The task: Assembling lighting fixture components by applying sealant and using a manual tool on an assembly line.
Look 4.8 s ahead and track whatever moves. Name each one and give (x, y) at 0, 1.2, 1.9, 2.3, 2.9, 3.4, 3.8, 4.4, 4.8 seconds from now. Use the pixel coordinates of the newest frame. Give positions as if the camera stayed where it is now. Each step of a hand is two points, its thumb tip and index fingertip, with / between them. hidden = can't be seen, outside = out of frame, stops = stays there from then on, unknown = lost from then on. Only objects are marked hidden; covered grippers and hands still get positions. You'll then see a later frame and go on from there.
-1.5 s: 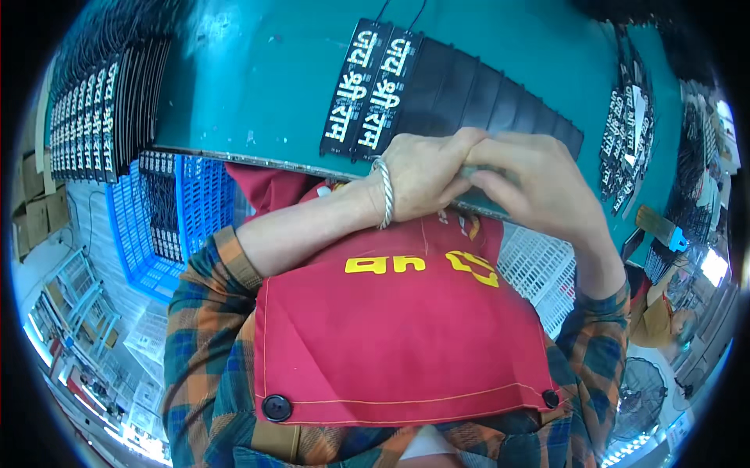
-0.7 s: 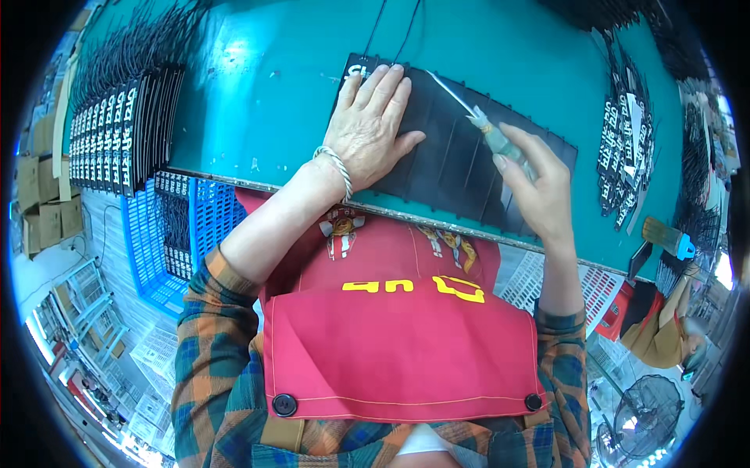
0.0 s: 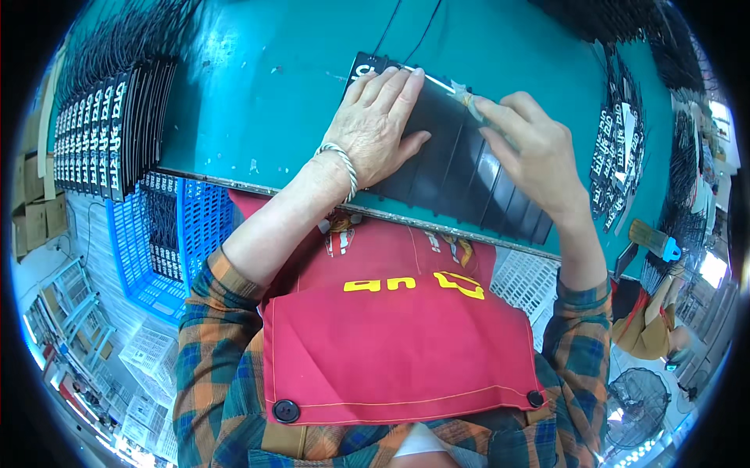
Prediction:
screwdriver with translucent green handle: (466, 101) (433, 65) (623, 124) (622, 118) (512, 79) (447, 60) (467, 108) (451, 105) (446, 91)
black slotted plastic tray: (445, 150) (451, 153) (453, 158) (450, 157) (446, 152) (440, 156) (433, 161) (428, 166) (437, 158)
black wired strip with white lettering: hidden hidden (590, 135) (588, 136) (466, 103) (429, 101) (417, 113) (397, 138) (391, 141)
left hand: (420, 132)/(420, 70) (415, 136)/(410, 65) (372, 123)/(380, 83) (370, 123)/(377, 84) (395, 123)/(395, 81) (402, 132)/(411, 89) (396, 115)/(394, 77) (401, 117)/(390, 62) (396, 128)/(407, 100)
right hand: (488, 131)/(478, 104) (472, 81)/(468, 72) (611, 140)/(615, 138) (608, 139)/(615, 134) (493, 103)/(497, 66) (434, 88)/(442, 43) (438, 84)/(448, 39) (424, 108)/(427, 62) (439, 121)/(441, 79)

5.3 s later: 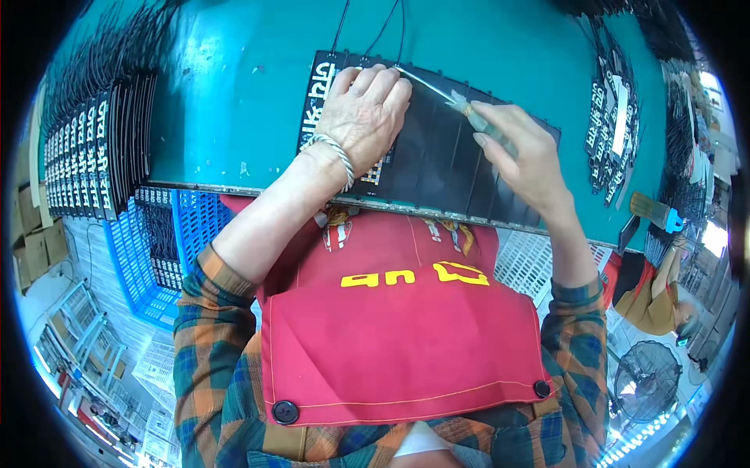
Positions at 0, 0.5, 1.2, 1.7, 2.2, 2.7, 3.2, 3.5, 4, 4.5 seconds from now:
screwdriver with translucent green handle: (471, 113) (464, 94) (435, 69) (571, 90) (602, 94) (575, 63) (470, 84) (454, 79) (488, 124) (488, 112)
black slotted plastic tray: (429, 138) (426, 135) (430, 157) (445, 149) (443, 151) (434, 143) (426, 144) stops
black wired strip with white lettering: (382, 131) (381, 133) (362, 143) (361, 126) (354, 132) (374, 128) (379, 129) (377, 125) (373, 126) (371, 129)
black wired strip with white lettering: hidden hidden hidden hidden (576, 112) (514, 72) (412, 133) (412, 136) stops
left hand: (400, 105)/(406, 82) (395, 106)/(414, 65) (400, 122)/(397, 61) (392, 112)/(402, 71) (389, 113)/(401, 75) (404, 109)/(410, 76) (417, 104)/(413, 47) (414, 118)/(428, 90) (425, 118)/(427, 89) (422, 120)/(443, 77)
right hand: (482, 137)/(477, 106) (485, 121)/(471, 93) (469, 100)/(465, 88) (562, 104)/(574, 105) (585, 95)/(591, 92) (547, 60)/(555, 36) (443, 93)/(445, 63) (440, 111)/(443, 76) (494, 150)/(498, 113) (505, 139)/(496, 111)

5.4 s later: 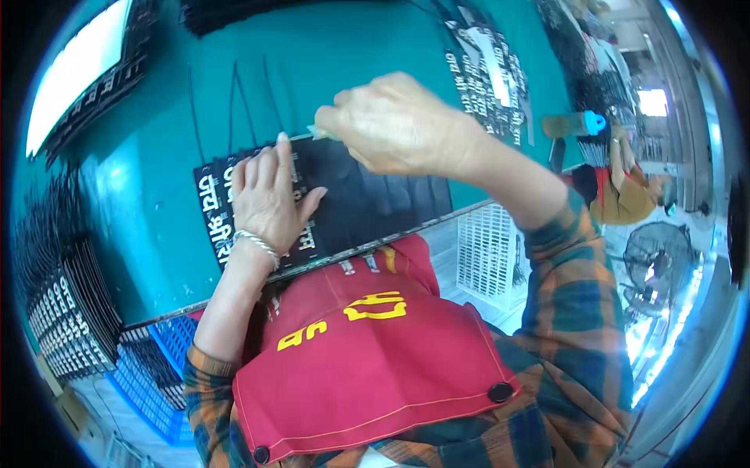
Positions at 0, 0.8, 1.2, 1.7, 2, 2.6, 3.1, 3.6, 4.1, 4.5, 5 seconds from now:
screwdriver with translucent green handle: (319, 131) (444, 49) (446, 57) (450, 58) (453, 8) (339, 141) (311, 121) (372, 136) (355, 148) (337, 132) (329, 135)
black slotted plastic tray: (328, 199) (312, 190) (305, 193) (295, 188) (296, 192) (292, 207) (302, 195) (300, 197) (297, 197) (291, 198) (307, 206)
black wired strip with white lettering: (268, 211) (237, 211) (236, 209) (245, 205) (245, 208) (241, 217) (246, 209) (245, 207) (243, 210) stops
black wired strip with white lettering: (296, 204) (265, 204) (263, 201) (274, 196) (273, 199) (272, 208) (274, 201) (272, 201) (271, 204) (271, 204) (268, 209)
black wired strip with white lettering: hidden (459, 95) (448, 105) (455, 104) (434, 70) (303, 191) (304, 194) (302, 193) (300, 196) (300, 197) (298, 203)
left hand: (312, 188)/(281, 133) (274, 185)/(271, 149) (282, 180)/(280, 145) (292, 175)/(282, 144) (286, 174)/(278, 144) (293, 170)/(262, 132) (297, 178)/(298, 152) (306, 172)/(302, 148) (306, 172)/(306, 132) (307, 174)/(304, 129) (309, 184)/(291, 132)
right hand: (356, 137)/(347, 129) (443, 65)/(450, 59) (440, 77)/(451, 79) (443, 79)/(452, 76) (435, 29)/(443, 13) (300, 132)/(301, 108) (311, 151)/(303, 124) (390, 156)/(374, 125) (377, 168)/(361, 146) (369, 138)/(353, 128) (366, 145)/(358, 136)

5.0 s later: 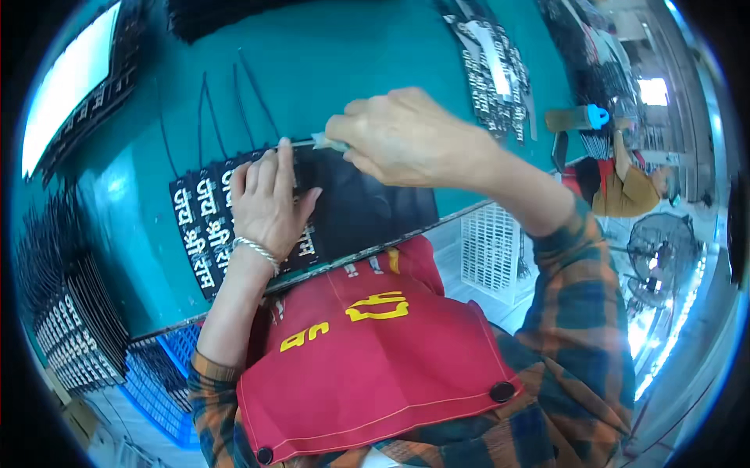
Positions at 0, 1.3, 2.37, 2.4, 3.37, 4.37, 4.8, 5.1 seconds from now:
screwdriver with translucent green handle: (326, 142) (500, 51) (498, 106) (495, 104) (342, 127) (369, 161) (359, 149) (345, 129)
black slotted plastic tray: (307, 213) (324, 194) (304, 198) (302, 200) (283, 215) (291, 207) (286, 206) (285, 210)
black wired strip with white lettering: (240, 225) (237, 219) (224, 219) (223, 222) (226, 236) (222, 225) stops
black wired strip with white lettering: (267, 218) (272, 209) (251, 214) stops
black wired strip with white lettering: (298, 211) (297, 204) (275, 209) stops
black wired strip with white lettering: hidden hidden (485, 129) (483, 128) (310, 191) (310, 202) stops
left hand: (308, 190)/(287, 138) (292, 201)/(285, 163) (274, 192)/(273, 157) (273, 194)/(271, 159) (301, 183)/(273, 141) (307, 178)/(310, 153) (306, 179)/(313, 140) (308, 182)/(309, 134)
right hand: (364, 151)/(355, 142) (487, 54)/(495, 47) (490, 116)/(496, 104) (488, 115)/(494, 103) (314, 147)/(313, 114) (386, 175)/(367, 149) (380, 161)/(362, 143) (365, 127)/(361, 123)

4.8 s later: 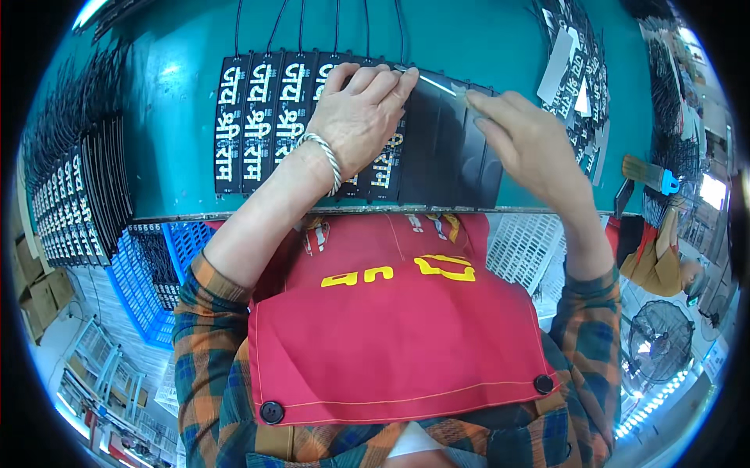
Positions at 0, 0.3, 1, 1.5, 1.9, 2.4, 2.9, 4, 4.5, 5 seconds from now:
screwdriver with translucent green handle: (466, 99) (464, 73) (472, 101) (464, 84) (448, 62) (554, 79) (589, 60) (478, 88) (484, 88) (486, 119)
black slotted plastic tray: (361, 129) (359, 132) (358, 129) (357, 131) (366, 136) (373, 129) (363, 124) (349, 140) (357, 126) (359, 126)
black wired strip with white lettering: (320, 124) (321, 126) (320, 124) (320, 125) (323, 123) (310, 121) (309, 116) (306, 130) (310, 119) (310, 119)
black wired strip with white lettering: hidden hidden hidden hidden hidden hidden (570, 87) (415, 130) stops
left hand: (392, 110)/(417, 73) (394, 114)/(417, 64) (391, 108)/(418, 73) (391, 110)/(419, 69) (393, 114)/(411, 62) (386, 127)/(403, 81) (395, 123)/(404, 83) (413, 127)/(403, 66) (410, 132)/(421, 97) (420, 121)/(439, 78)
right hand: (484, 121)/(472, 96) (488, 79)/(481, 75) (489, 135)/(476, 101) (490, 116)/(476, 91) (490, 77)/(487, 74) (545, 95)/(556, 87) (572, 69)/(580, 71) (442, 92)/(451, 53) (474, 115)/(478, 78) (496, 145)/(493, 115)

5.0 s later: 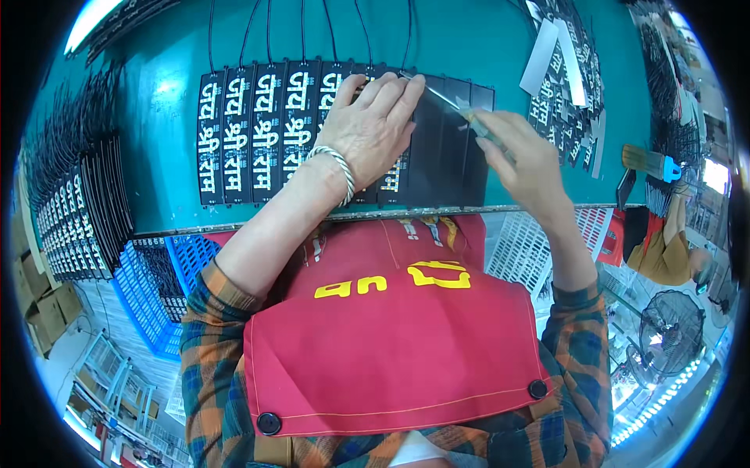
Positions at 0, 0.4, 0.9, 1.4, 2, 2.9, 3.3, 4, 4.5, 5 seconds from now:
screwdriver with translucent green handle: (471, 118) (467, 110) (468, 83) (477, 108) (484, 106) (492, 103) (533, 22) (456, 76) (422, 67) (465, 96)
black slotted plastic tray: (345, 135) (344, 136) (340, 135) (341, 136) (347, 149) (354, 136) (349, 134) (312, 136) (306, 138) (307, 132)
black wired strip with white lettering: (328, 131) (328, 133) (327, 132) (328, 131) (327, 139) (316, 134) (321, 131) (280, 125) stops
black wired strip with white lettering: (361, 133) (361, 135) (360, 135) (362, 134) (362, 142) (351, 136) (354, 132) (316, 125) stops
black wired strip with white lettering: (396, 138) (395, 139) (396, 138) (398, 139) (394, 144) (385, 140) (389, 135) (353, 126) (345, 130) (346, 128)
black wired strip with white lettering: hidden hidden hidden hidden hidden hidden (545, 73) (401, 107) (381, 129) (382, 129)
left hand: (405, 125)/(420, 81) (405, 128)/(423, 78) (406, 126)/(423, 68) (411, 140)/(420, 86) (379, 134)/(379, 92) (409, 158)/(407, 86) (416, 153)/(411, 85) (369, 122)/(362, 71) (380, 125)/(375, 67) (390, 131)/(387, 89)
right hand: (484, 143)/(477, 113) (486, 138)/(477, 107) (491, 99)/(488, 86) (488, 121)/(480, 99) (472, 128)/(475, 107) (485, 120)/(494, 104) (526, 35)/(542, 29) (430, 57)/(435, 24) (399, 84)/(396, 51) (469, 121)/(468, 82)

